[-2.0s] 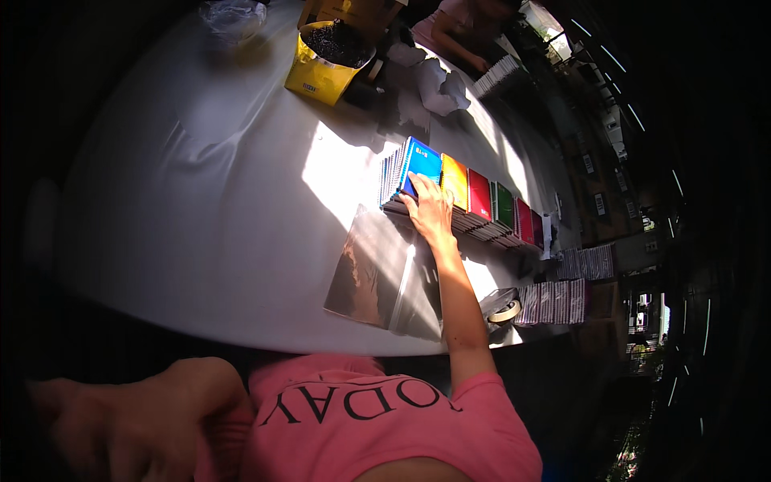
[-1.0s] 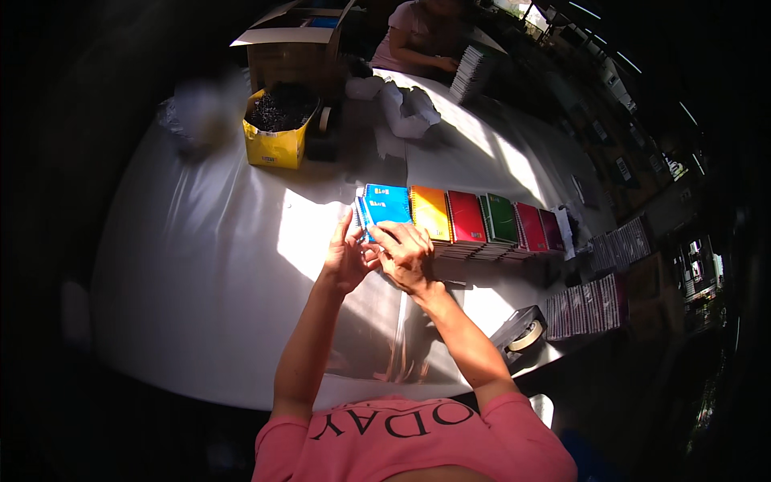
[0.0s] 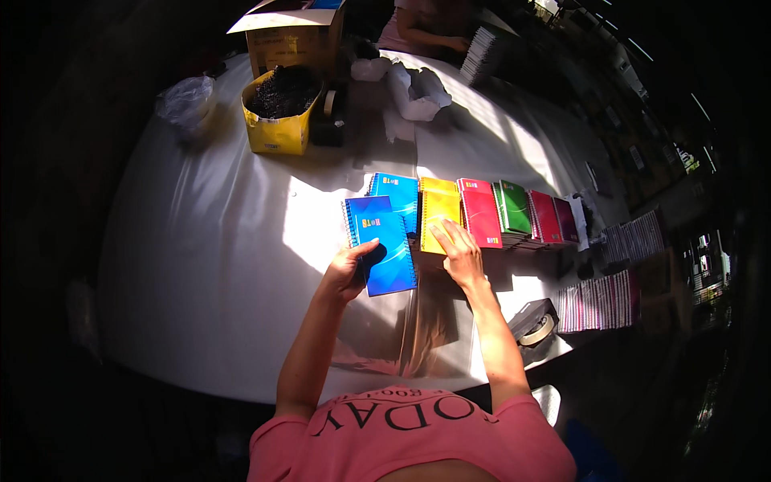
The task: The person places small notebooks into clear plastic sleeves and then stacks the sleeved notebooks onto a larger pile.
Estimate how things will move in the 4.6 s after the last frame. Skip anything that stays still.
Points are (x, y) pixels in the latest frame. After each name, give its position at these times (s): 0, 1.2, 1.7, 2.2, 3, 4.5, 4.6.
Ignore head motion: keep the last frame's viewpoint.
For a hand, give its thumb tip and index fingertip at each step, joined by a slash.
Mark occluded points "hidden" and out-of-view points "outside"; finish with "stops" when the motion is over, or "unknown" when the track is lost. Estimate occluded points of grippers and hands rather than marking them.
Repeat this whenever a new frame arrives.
bundle of small colorful spiral notebooks: (382, 247) (431, 286) (434, 290) (436, 296) (441, 309) (450, 283) (450, 284)
left hand: (375, 238)/(382, 232) (422, 284)/(428, 271) (429, 289)/(433, 273) unknown
right hand: (452, 247)/(436, 223) (500, 233)/(482, 204) (490, 235)/(472, 206) (498, 216)/(498, 202) (529, 262)/(505, 261) (476, 288)/(456, 277) (452, 320)/(439, 302)

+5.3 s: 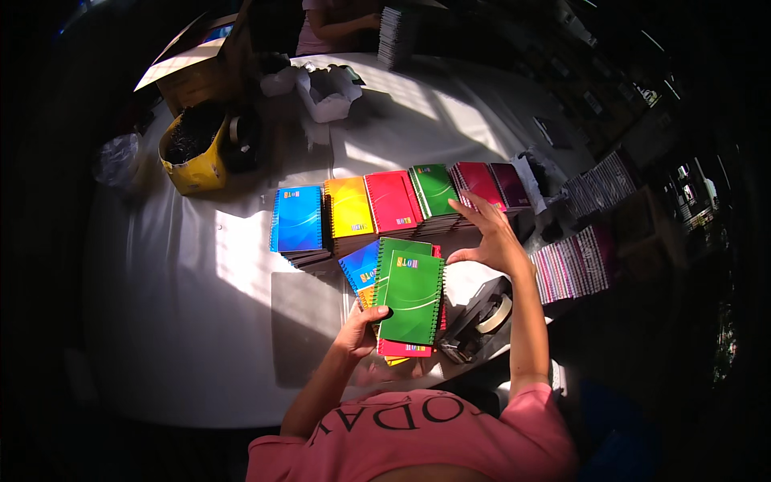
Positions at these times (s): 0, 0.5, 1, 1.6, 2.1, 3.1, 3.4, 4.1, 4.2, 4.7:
bundle of small colorful spiral notebooks: (405, 296) (401, 285) (386, 296) (336, 352) (326, 343) (349, 329) (353, 325) (353, 323) (354, 323) (349, 316)
clear plastic wrapping sheet: (331, 328) (331, 328) (331, 328) (331, 328) (331, 328) (331, 328) (331, 328) (331, 338) (331, 340) (322, 345)
left hand: (387, 309)/(391, 285) (383, 293)/(386, 275) (363, 306)/(378, 295) (306, 354)/(332, 340) (278, 339)/(308, 306) (349, 348)/(319, 309) (323, 342)/(295, 316) (311, 335)/(297, 317) (310, 336)/(298, 318) (323, 351)/(308, 301)
right hand: (452, 266)/(454, 212) (467, 242)/(460, 225) (517, 213)/(510, 185) (391, 344)/(351, 342) (340, 369)/(349, 316) (341, 348)/(353, 320) (346, 328)/(350, 320) (344, 326)/(349, 317) (345, 327)/(349, 319) (339, 321)/(344, 313)

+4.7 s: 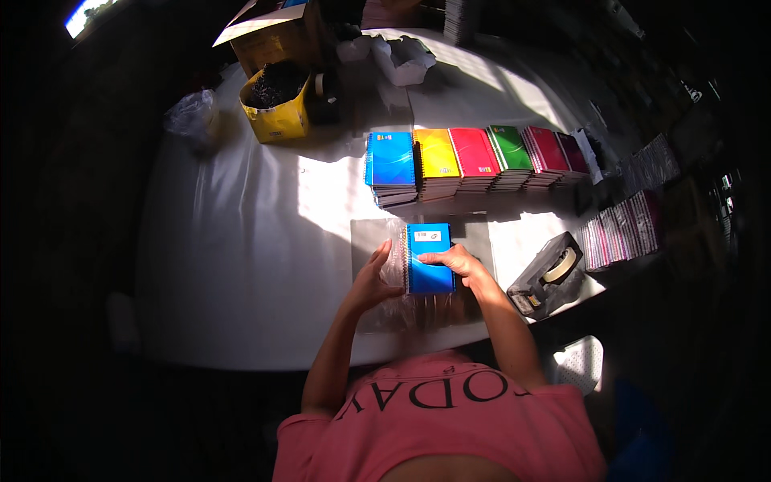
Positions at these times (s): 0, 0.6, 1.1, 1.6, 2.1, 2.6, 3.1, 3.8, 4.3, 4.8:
clear plastic wrapping sheet: (412, 271) (415, 266) (428, 269) (439, 265) (427, 264) stops
left hand: (400, 292)/(390, 241) (436, 296)/(409, 225) (415, 288)/(425, 259) (418, 289)/(430, 254) (419, 283)/(444, 257) (416, 279)/(435, 254) (421, 288)/(419, 249) (429, 280)/(409, 240) (421, 283)/(424, 253) (421, 282)/(425, 253)
right hand: (420, 261)/(422, 257) (424, 259)/(456, 235) (459, 284)/(484, 273) (477, 271)/(486, 267) (438, 283)/(445, 274) (434, 295)/(424, 287) (438, 272)/(433, 260) (431, 275)/(403, 246) (523, 286)/(545, 277) (556, 305)/(553, 298)

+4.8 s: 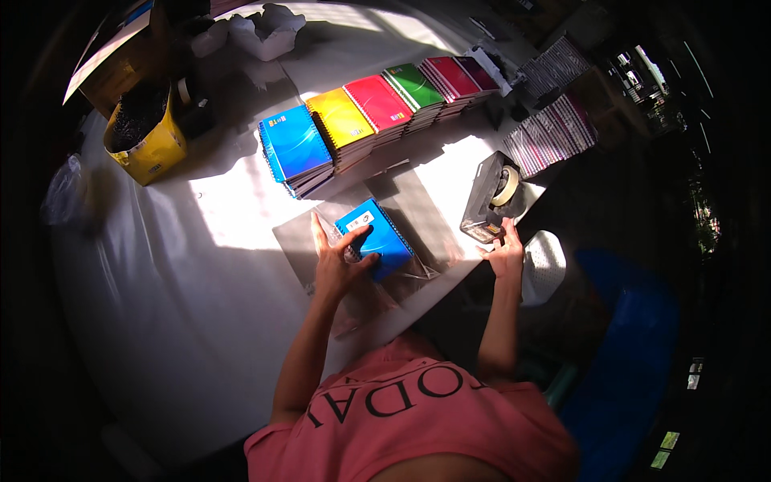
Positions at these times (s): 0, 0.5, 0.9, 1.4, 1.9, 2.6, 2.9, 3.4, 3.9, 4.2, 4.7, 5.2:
bundle of small colorful spiral notebooks: (375, 240) (374, 239) (372, 238) (368, 258) (377, 263) (378, 265) (367, 265) stops
clear plastic wrapping sheet: (377, 246) (376, 246) (374, 246) (370, 268) (378, 269) (380, 273) (370, 275) (373, 275) (377, 266) (373, 276) stops
left hand: (374, 257)/(365, 226) (373, 257)/(359, 222) (370, 256)/(344, 217) (393, 305)/(335, 271) (403, 320)/(344, 274) (395, 311)/(327, 247) (391, 315)/(315, 255) (361, 311)/(372, 272) (354, 309)/(375, 276) (348, 311)/(375, 276) (358, 317)/(372, 264) (342, 324)/(377, 271)
right hand: (511, 222)/(503, 216) (411, 243)/(402, 214) (371, 243)/(382, 178) (377, 279)/(390, 230) (379, 298)/(398, 225) (371, 303)/(391, 227) (373, 302)/(393, 225) (392, 291)/(386, 255) (400, 275)/(406, 233) (398, 280)/(381, 259) (406, 274)/(387, 258) (504, 211)/(494, 208)

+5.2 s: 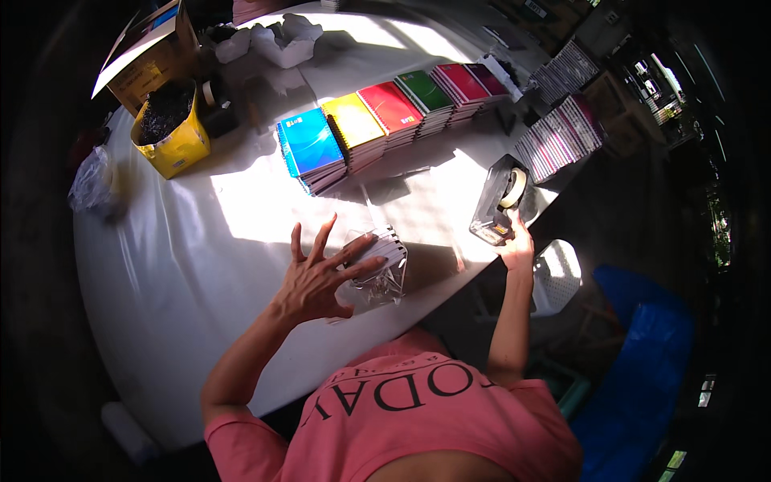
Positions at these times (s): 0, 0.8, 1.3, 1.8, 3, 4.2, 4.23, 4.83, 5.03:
clear plastic wrapping sheet: (378, 270) (376, 266) (389, 258) (376, 255) (374, 262) stops
left hand: (347, 316)/(382, 265) (344, 315)/(390, 268) (383, 277)/(400, 264) (374, 253)/(354, 242) (367, 251)/(363, 232) (368, 279)/(382, 262) (369, 280)/(382, 263) (375, 277)/(373, 255) (378, 279)/(373, 255)
right hand: (514, 213)/(504, 212) (375, 255)/(353, 190) (414, 266)/(392, 231) (382, 246)/(383, 204) (377, 242)/(375, 235) (516, 221)/(506, 221) (516, 224)/(506, 223) (474, 237)/(476, 236) (395, 257)/(392, 279)

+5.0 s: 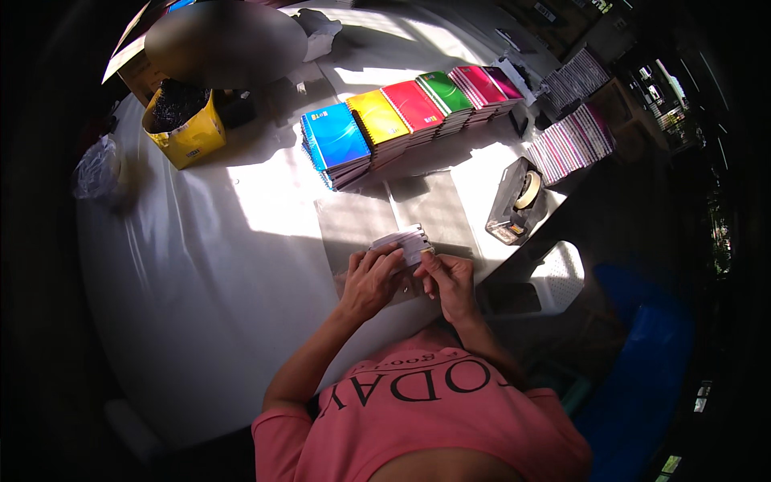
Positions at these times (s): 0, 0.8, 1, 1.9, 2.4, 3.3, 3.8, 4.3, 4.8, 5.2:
clear plastic wrapping sheet: (404, 258) (409, 260) (432, 252) (392, 264) (394, 265) (396, 252) (398, 255) stops
left hand: (402, 275)/(400, 250) (418, 264)/(410, 203) (383, 296)/(374, 234) (392, 305)/(373, 272) (378, 295)/(396, 257) (371, 312)/(401, 257) (375, 306)/(403, 259) (367, 303)/(414, 267) (369, 304)/(417, 268) (367, 309)/(416, 271)
right hand: (423, 252)/(417, 274) (379, 310)/(375, 304) (441, 244)/(416, 221) (416, 294)/(409, 262) (421, 281)/(392, 272) (381, 219)/(377, 215) (522, 221)/(516, 228) (528, 229)/(521, 224) (442, 242)/(427, 184) (429, 240)/(412, 179)

